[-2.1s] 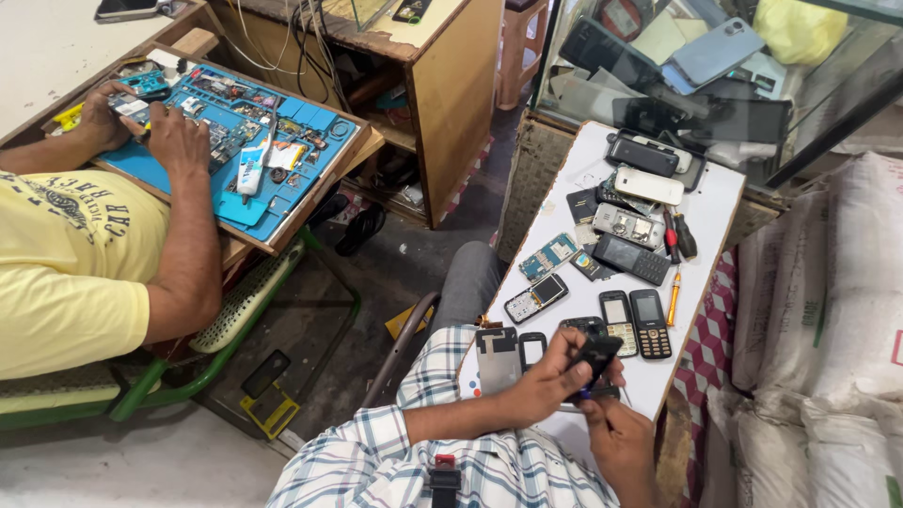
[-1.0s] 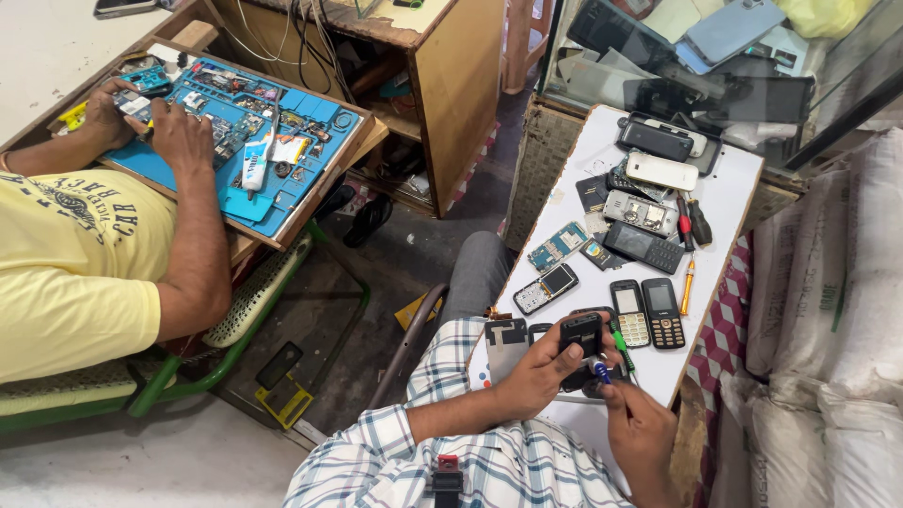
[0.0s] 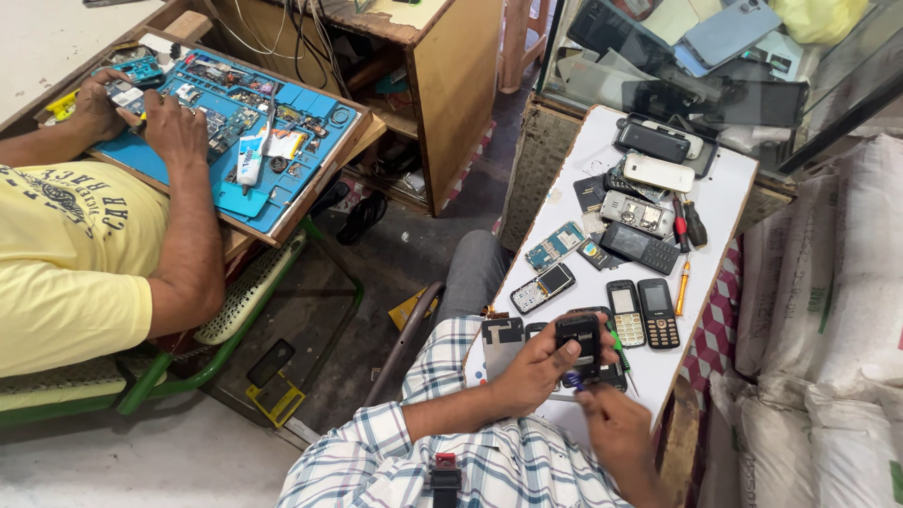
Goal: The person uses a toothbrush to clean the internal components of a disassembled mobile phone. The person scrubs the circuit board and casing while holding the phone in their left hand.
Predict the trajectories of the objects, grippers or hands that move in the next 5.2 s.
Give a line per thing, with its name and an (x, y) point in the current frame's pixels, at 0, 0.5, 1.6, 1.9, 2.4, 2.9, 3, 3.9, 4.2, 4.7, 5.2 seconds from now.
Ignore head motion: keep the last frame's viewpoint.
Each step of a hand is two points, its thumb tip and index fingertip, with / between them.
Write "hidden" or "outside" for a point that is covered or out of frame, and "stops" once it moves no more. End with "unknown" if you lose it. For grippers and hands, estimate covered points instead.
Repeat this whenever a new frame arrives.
black phone casing: (577, 349) (578, 345) (600, 364) (588, 344) (581, 329) (594, 346) (593, 346) (588, 347) (593, 350) (586, 342) (600, 357)
blue and white toothbrush: (576, 384) (618, 370) (639, 399) (614, 385) (579, 374) (606, 362) (602, 364) (601, 374) (605, 374) (592, 379) (619, 368)
left hand: (575, 342)/(602, 320) (574, 343)/(597, 318) (601, 368)/(620, 356) (586, 345)/(604, 336) (577, 335)/(597, 320) (593, 363)/(611, 348) (590, 364)/(609, 348) (593, 376)/(601, 335) (597, 383)/(604, 335) (590, 372)/(598, 331) (598, 394)/(609, 338)
right hand: (580, 392)/(584, 396) (621, 387)/(616, 382) (608, 393)/(610, 383) (594, 389)/(607, 367) (584, 399)/(586, 356) (603, 389)/(614, 354) (601, 389)/(607, 354) (600, 395)/(609, 358) (608, 397)/(618, 358) (593, 401)/(599, 364) (613, 391)/(622, 358)

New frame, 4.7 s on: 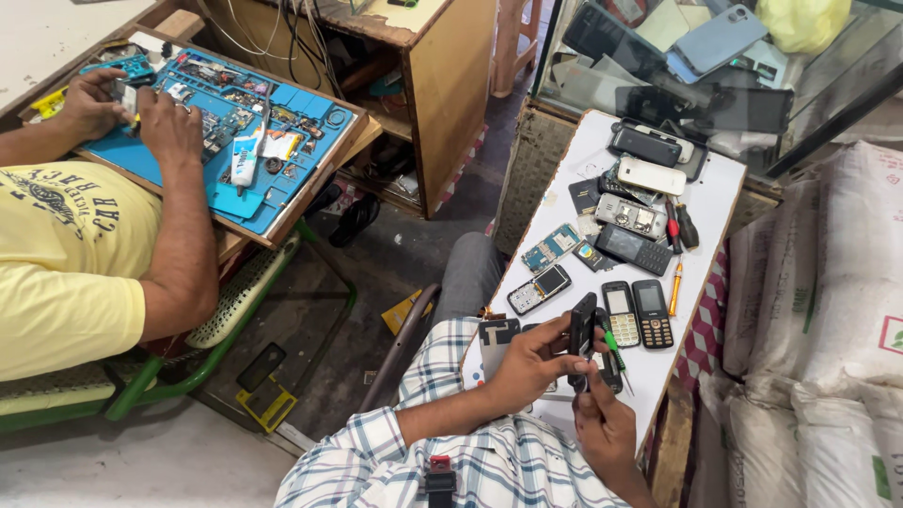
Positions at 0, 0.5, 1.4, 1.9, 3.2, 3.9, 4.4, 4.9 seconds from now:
black phone casing: (581, 339) (596, 354) (596, 352) (588, 343) (584, 334) (594, 350) (587, 344) (588, 344)
blue and white toothbrush: (587, 375) (614, 364) (601, 376) (589, 377) (585, 380) (609, 370) (589, 382) (588, 382)
left hand: (586, 368)/(593, 328) (593, 390)/(604, 334) (592, 386)/(603, 331) (585, 376)/(598, 334) (586, 368)/(599, 331) (590, 384)/(606, 336) stops
right hand: (588, 397)/(594, 361) (608, 387)/(617, 355) (594, 398)/(606, 362) (587, 396)/(598, 361) (588, 393)/(593, 363) (607, 392)/(619, 365) (588, 399)/(597, 366) (587, 399)/(596, 369)

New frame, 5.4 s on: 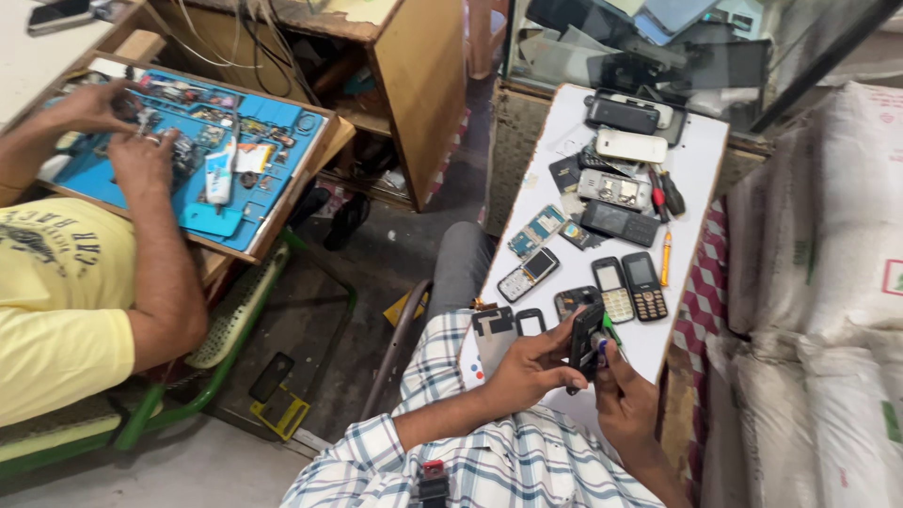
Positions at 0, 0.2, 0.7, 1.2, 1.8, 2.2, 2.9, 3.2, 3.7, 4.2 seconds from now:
black phone casing: (584, 343) (575, 333) (573, 337) (576, 339) (574, 334) (575, 338) (593, 355) (586, 357) (592, 360) (585, 347)
blue and white toothbrush: (602, 354) (577, 370) (596, 359) (595, 364) (591, 365) (581, 369) (616, 353) (598, 359) (608, 357) (608, 347)
left hand: (583, 382)/(583, 308) (576, 369)/(576, 300) (581, 372)/(589, 325) (578, 370)/(587, 325) (577, 368)/(584, 322) (580, 366)/(588, 321) (585, 360)/(605, 333) (572, 346)/(599, 339) (587, 356)/(603, 341) (582, 350)/(600, 340)
right hand: (600, 374)/(606, 344) (581, 385)/(583, 352) (597, 380)/(602, 349) (593, 385)/(599, 352) (591, 384)/(594, 348) (585, 384)/(588, 350) (612, 370)/(621, 343) (602, 373)/(592, 364) (609, 372)/(602, 347) (612, 368)/(617, 336)

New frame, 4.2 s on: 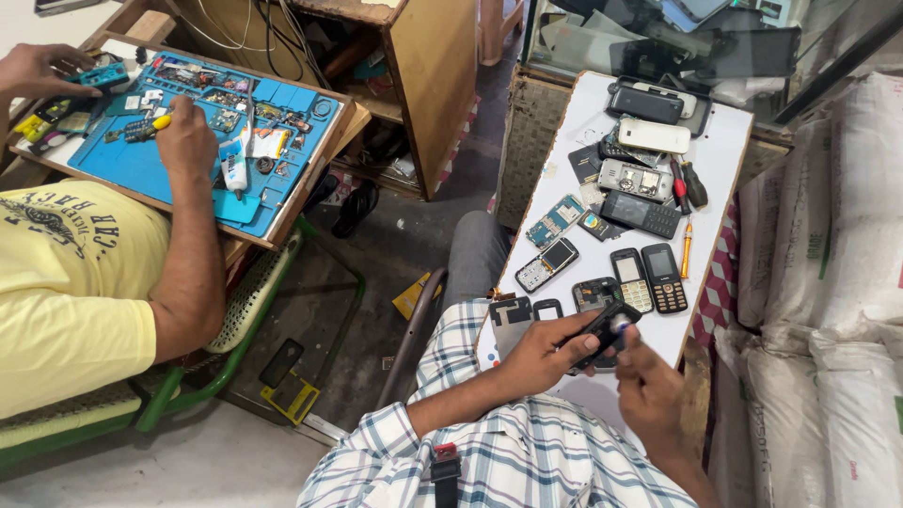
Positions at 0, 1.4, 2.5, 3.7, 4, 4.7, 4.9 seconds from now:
black phone casing: (600, 336) (575, 331) (601, 332) (679, 359) (660, 356) (644, 364) (637, 363)
blue and white toothbrush: (621, 336) (593, 318) (630, 332) (684, 378) (666, 378) (662, 377) (657, 377)
left hand: (598, 339)/(615, 329) (578, 336)/(569, 320) (577, 333)/(588, 312) (493, 355)/(481, 276) (510, 343)/(485, 267) (385, 505)/(449, 478) (425, 476)/(453, 460)
right hand: (624, 357)/(630, 325) (605, 339)/(611, 307) (620, 357)/(631, 320) (660, 370)/(663, 369) (642, 366)/(654, 358) (627, 375)/(638, 373) (623, 376)/(630, 370)

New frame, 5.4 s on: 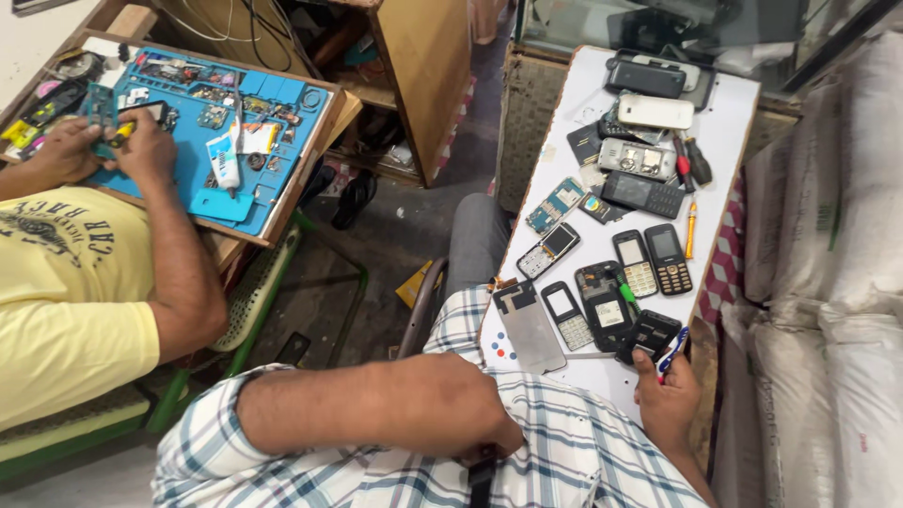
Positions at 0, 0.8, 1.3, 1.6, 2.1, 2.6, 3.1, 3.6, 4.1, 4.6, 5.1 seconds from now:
black phone casing: (650, 339) (619, 345) (612, 345) (611, 345) (601, 333) (605, 334) (611, 332) stops
blue and white toothbrush: (672, 353) (656, 362) (684, 350) (672, 348) (615, 340) (612, 342) (623, 341) (625, 338) (609, 346) stops
left hand: (471, 458)/(499, 448) (593, 331)/(595, 299) (596, 344)/(605, 328) (598, 352)/(617, 334) (592, 333)/(616, 313) (594, 332)/(620, 310) (596, 335)/(626, 312) (593, 333)/(621, 308) (596, 335)/(623, 312) (599, 337)/(623, 312) (601, 340)/(623, 310)
right hand: (635, 354)/(643, 346) (623, 368)/(634, 343) (637, 353)/(654, 331) (644, 351)/(667, 321) (617, 361)/(622, 325) (621, 369)/(618, 328) (624, 362)/(629, 325) (623, 358)/(630, 324) (616, 365)/(616, 333) stops

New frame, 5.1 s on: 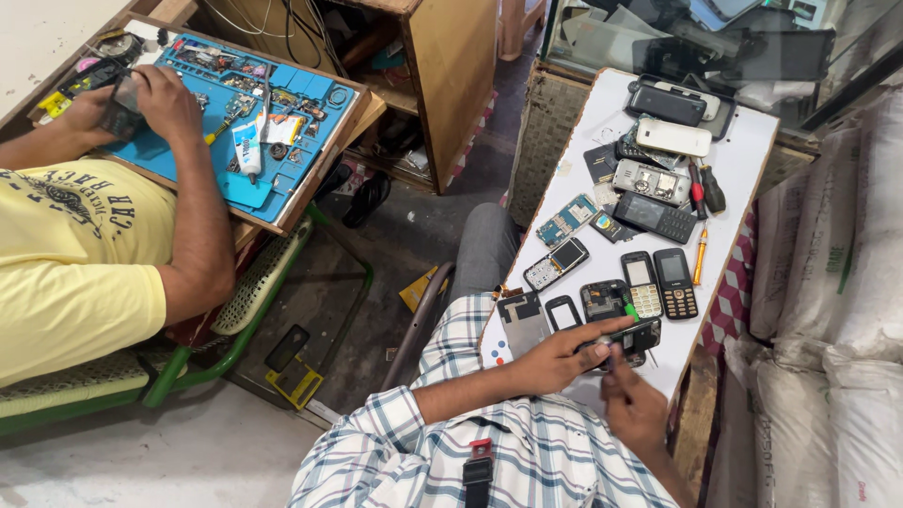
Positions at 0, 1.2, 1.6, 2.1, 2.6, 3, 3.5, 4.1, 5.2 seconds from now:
black phone casing: (619, 341) (618, 345) (618, 344) (621, 343) (620, 345) (619, 347) (613, 353) (617, 351) (607, 363)
blue and white toothbrush: (610, 356) (613, 355) (617, 355) (632, 354) (637, 353) (626, 355) (616, 363) (628, 355) (644, 353)
left hand: (607, 350)/(630, 322) (607, 352)/(630, 324) (608, 353)/(628, 322) (613, 364)/(630, 321) (610, 364)/(628, 327) (609, 360)/(627, 330) (607, 364)/(615, 339) (605, 366)/(623, 326) (592, 380)/(620, 335)
right hand: (614, 378)/(616, 344) (609, 375)/(617, 345) (616, 376)/(624, 343) (627, 372)/(637, 341) (633, 374)/(642, 342) (631, 376)/(625, 351) (624, 382)/(624, 346) (628, 379)/(633, 345) (633, 373)/(649, 341)

